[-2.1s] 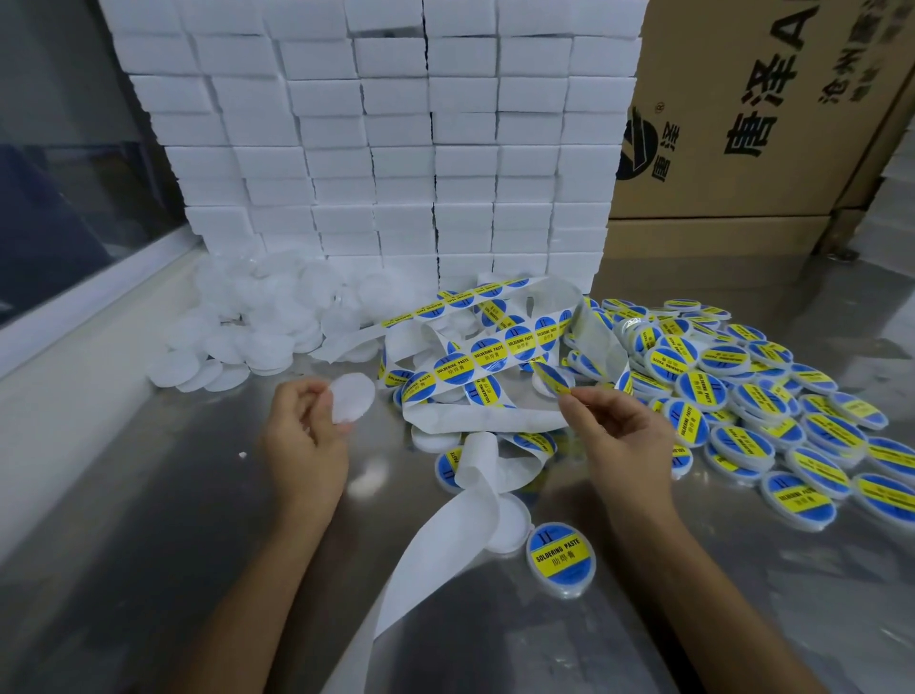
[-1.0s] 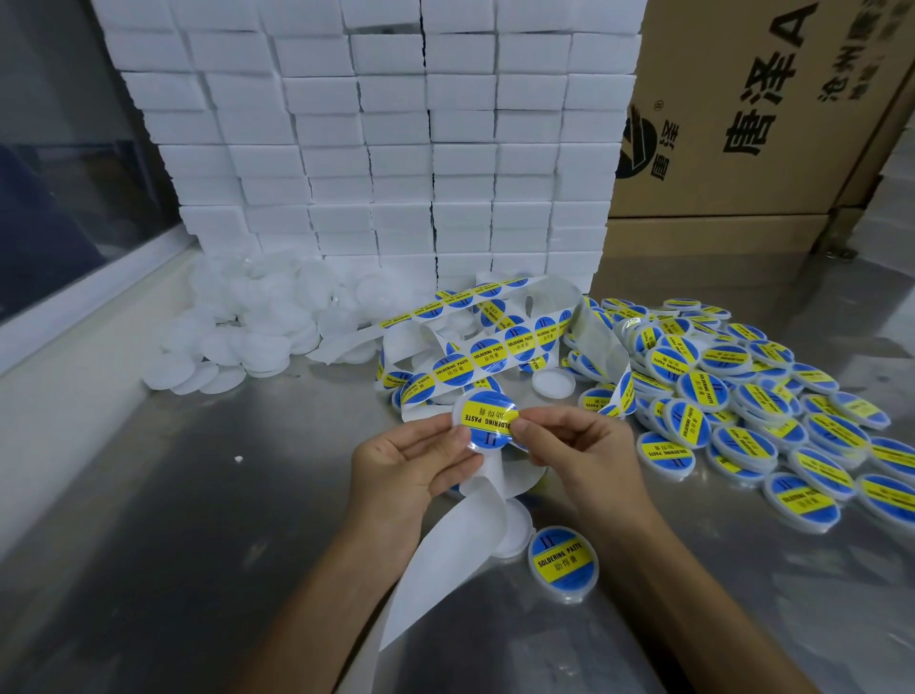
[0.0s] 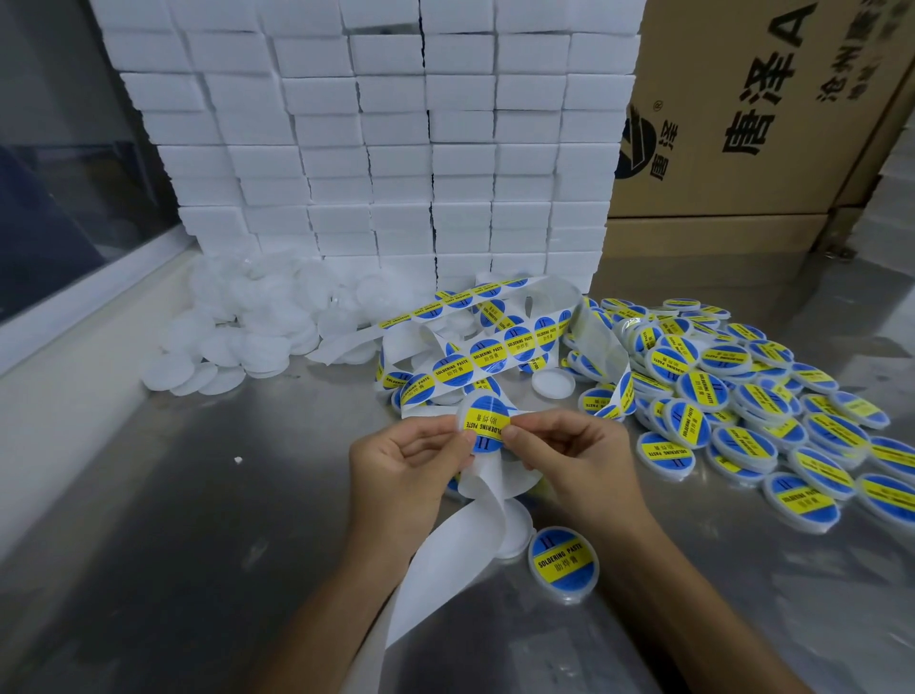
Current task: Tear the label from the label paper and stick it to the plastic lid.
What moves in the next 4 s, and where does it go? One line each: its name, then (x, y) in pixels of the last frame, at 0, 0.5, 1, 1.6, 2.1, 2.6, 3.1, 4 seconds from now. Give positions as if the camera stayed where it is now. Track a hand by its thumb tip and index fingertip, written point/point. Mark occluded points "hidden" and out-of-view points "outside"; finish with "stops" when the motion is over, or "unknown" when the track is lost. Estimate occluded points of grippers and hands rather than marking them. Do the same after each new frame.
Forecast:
long label paper strip: (429, 411) (429, 411) (429, 411) (429, 411) (429, 411) (429, 411) (429, 411) (479, 428)
round white plastic lid: (485, 422) (489, 426) (494, 414) (511, 433) (504, 433) (503, 444) (556, 389) (673, 408)
round blue and yellow label: (486, 422) (491, 426) (495, 414) (513, 433) (504, 433) (503, 444) (558, 389) (673, 407)
left hand: (469, 434)/(463, 413) (485, 442)/(475, 416) (474, 439)/(483, 408) (507, 447)/(498, 402) (483, 444)/(493, 412) (473, 441)/(489, 422) (507, 445)/(489, 428) (453, 454)/(470, 415)
right hand: (506, 434)/(505, 421) (506, 433)/(508, 422) (487, 435)/(508, 381) (521, 411)/(526, 410) (526, 411)/(525, 411) (519, 413)/(517, 425) (530, 411)/(554, 374) (586, 415)/(579, 396)

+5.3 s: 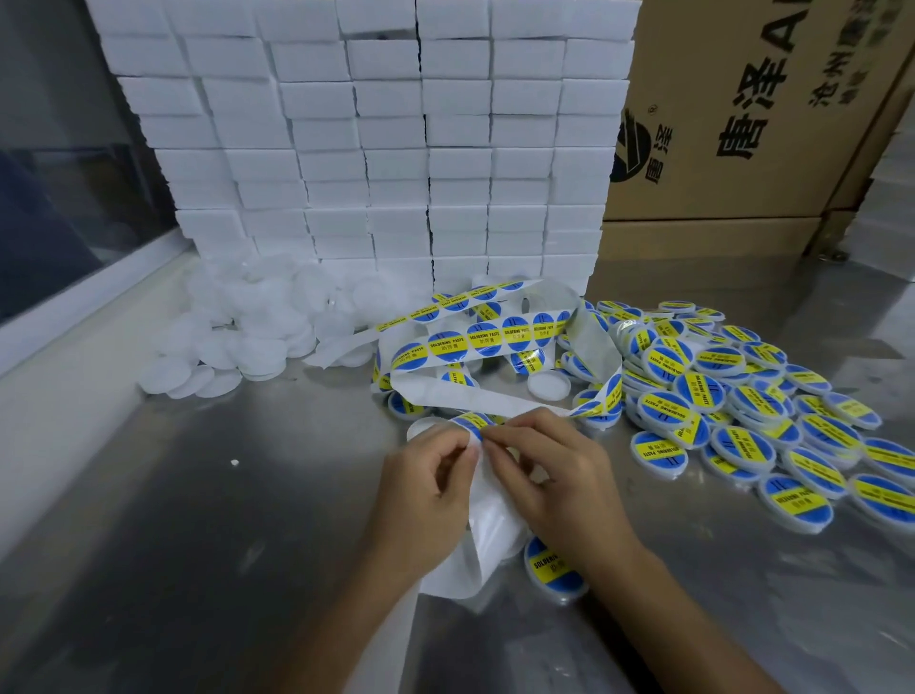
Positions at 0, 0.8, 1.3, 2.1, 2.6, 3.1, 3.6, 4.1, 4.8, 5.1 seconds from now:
long label paper strip: (483, 479) (469, 449) (437, 399) stops
round white plastic lid: hidden hidden (260, 355) (280, 356) (317, 356) (365, 356) (428, 390) (481, 413) stops
round blue and yellow label: (475, 425) (530, 409) (536, 377) (543, 382) (542, 385) (532, 374) (524, 386) (489, 411) (485, 416) (483, 417)
left hand: (471, 444)/(472, 463) (449, 452)/(458, 462) (283, 404)/(262, 370) (286, 372)/(267, 369) (294, 359)/(289, 354) (347, 370)/(339, 352) (404, 401)/(403, 388) (461, 425)/(454, 402) stops
right hand: (494, 440)/(489, 430) (556, 415)/(549, 422) (554, 399)/(556, 388) (559, 393)/(561, 388) (553, 396)/(553, 396) (547, 399)/(546, 391) (543, 397)/(541, 396) (515, 414)/(513, 410) (510, 419)/(508, 414) (507, 423)/(508, 416)

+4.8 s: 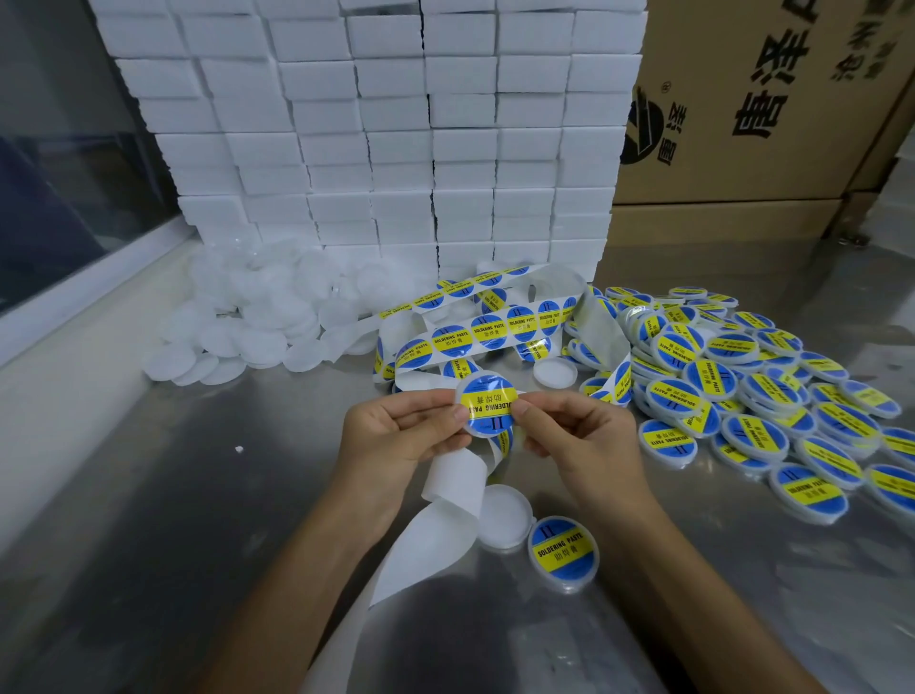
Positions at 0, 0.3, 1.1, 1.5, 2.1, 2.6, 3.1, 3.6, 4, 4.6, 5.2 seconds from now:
long label paper strip: (429, 382) (429, 382) (429, 382) (429, 382) (429, 382) (429, 382) (429, 382) (429, 382) (429, 382) (464, 438) (495, 436)
round white plastic lid: (486, 403) (485, 405) (493, 404) (510, 413) (512, 412) (489, 420) (514, 431) (491, 423) (652, 366) (663, 375) (663, 375)
round blue and yellow label: (489, 403) (487, 405) (493, 404) (510, 413) (513, 411) (489, 420) (514, 431) (491, 423) (652, 366) (663, 373) (663, 373)
round blue and yellow label: hidden hidden hidden hidden hidden hidden hidden hidden hidden (490, 409) (495, 387)
left hand: (466, 414)/(462, 394) (469, 414)/(462, 392) (481, 426)/(476, 387) (493, 432)/(497, 393) (498, 428)/(503, 396) (468, 405)/(475, 403) (493, 418)/(487, 419) (463, 409)/(466, 406) (479, 426)/(449, 440) (446, 437)/(463, 430) (484, 422)/(499, 423)
right hand: (514, 407)/(513, 402) (511, 410)/(512, 403) (506, 405)/(528, 369) (529, 398)/(520, 386) (503, 412)/(509, 392) (502, 433)/(493, 393) (529, 398)/(519, 405) (474, 450)/(491, 399) (629, 374)/(649, 376) (545, 414)/(554, 404) (499, 437)/(503, 377)

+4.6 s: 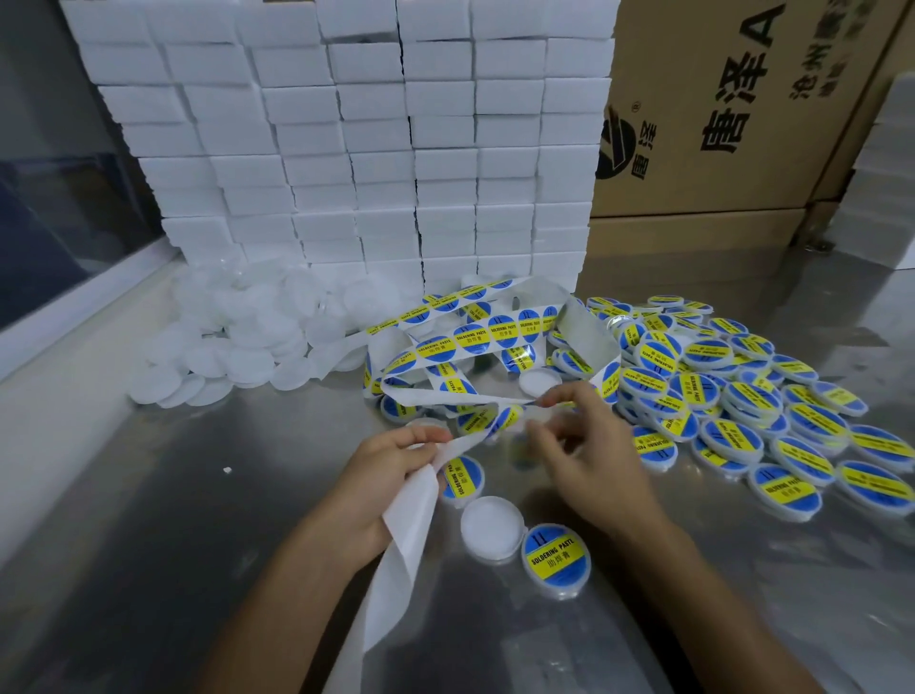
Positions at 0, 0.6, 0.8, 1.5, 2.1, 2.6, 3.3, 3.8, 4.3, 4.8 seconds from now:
long label paper strip: (450, 451) (480, 447) (471, 463) (468, 473) (465, 441) (463, 417) stops
round white plastic lid: (292, 373) (292, 373) (292, 373) (292, 373) (292, 373) hidden hidden hidden (333, 392) (394, 388)
round blue and yellow label: (478, 421) (481, 399) (472, 409) (479, 412) (540, 396) (534, 393) (537, 389) (528, 385) stops
left hand: (435, 450)/(452, 442) (472, 434)/(486, 434) (465, 442)/(477, 437) (461, 438)/(475, 451) (438, 439)/(453, 446) (332, 386)/(324, 361) (325, 379)/(308, 373) (306, 415)/(305, 407) (324, 404)/(323, 382) (383, 402)/(389, 390)
right hand: (531, 424)/(539, 414) (486, 448)/(489, 389) (480, 443)/(478, 412) (486, 438)/(482, 432) (563, 396)/(556, 398) (553, 387)/(552, 386) (562, 383)/(556, 384) (545, 396)/(551, 374) stops

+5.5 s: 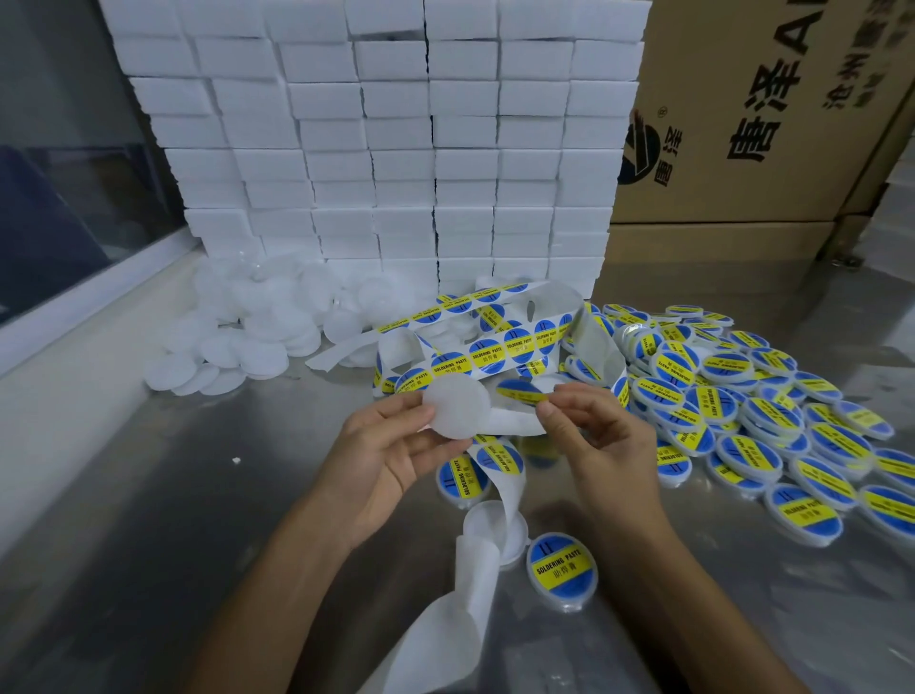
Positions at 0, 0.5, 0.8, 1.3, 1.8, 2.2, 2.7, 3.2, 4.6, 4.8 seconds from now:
round white plastic lid: (456, 406) (475, 412) (485, 418) (484, 421) (495, 428) (498, 413) (508, 425) (509, 449) (485, 432) (495, 432)
round blue and yellow label: (523, 392) (500, 411) (492, 417) (487, 421) (496, 428) (500, 413) (510, 424) (510, 449) (485, 432) (496, 432)
left hand: (437, 415)/(454, 400) (452, 424)/(448, 406) (463, 431)/(457, 412) (471, 429)/(461, 413) (478, 445)/(475, 422) (477, 437)/(486, 399) (486, 452)/(495, 411) (490, 450)/(505, 415) (463, 423)/(466, 412) (479, 429)/(477, 417)
right hand: (540, 409)/(544, 401) (524, 418)/(526, 408) (515, 424)/(515, 411) (508, 430)/(511, 417) (505, 430)/(517, 420) (486, 443)/(508, 381) (489, 432)/(503, 409) (510, 419)/(532, 447) (470, 466)/(493, 397) (484, 461)/(504, 399)

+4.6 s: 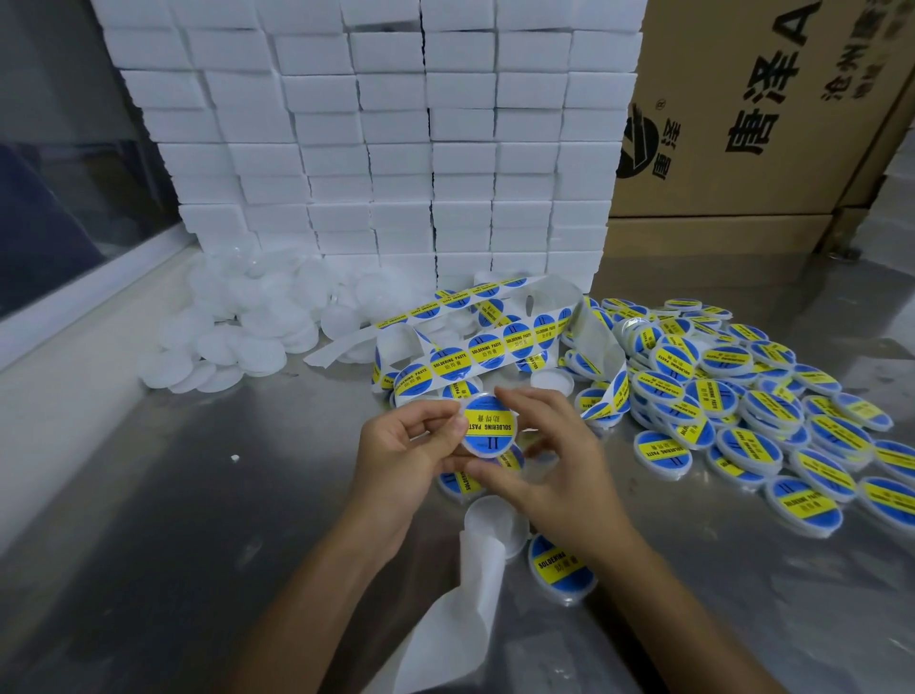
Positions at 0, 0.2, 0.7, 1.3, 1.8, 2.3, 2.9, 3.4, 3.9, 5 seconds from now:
long label paper strip: (479, 353) (479, 353) (479, 353) (479, 353) (505, 472) (479, 465) (480, 473) (480, 472) (480, 451) (481, 461)
round white plastic lid: (486, 426) (496, 426) (645, 379) (665, 384) (683, 389) stops
round blue and yellow label: (486, 426) (497, 426) (645, 378) (665, 383) (683, 388) stops
round blue and yellow label: (502, 454) (502, 454) (502, 454) (502, 454) (494, 444) (489, 424) (489, 423) (489, 425) (511, 426) (483, 411)
left hand: (464, 418)/(466, 406) (480, 424)/(478, 412) (445, 419)/(432, 455) (440, 436)/(428, 469) (510, 460)/(499, 465) (481, 440)/(483, 436) (483, 446)/(495, 441) (483, 446)/(494, 445) (460, 443)/(471, 442) (462, 426)/(463, 423)
right hand: (471, 461)/(493, 392) (485, 456)/(505, 394) (626, 386)/(645, 380) (618, 398)/(620, 388) (517, 446)/(522, 455) (501, 450)/(498, 444) (498, 447)/(498, 448) (495, 447)/(505, 447) (530, 427)/(531, 434) (515, 429)/(521, 407)

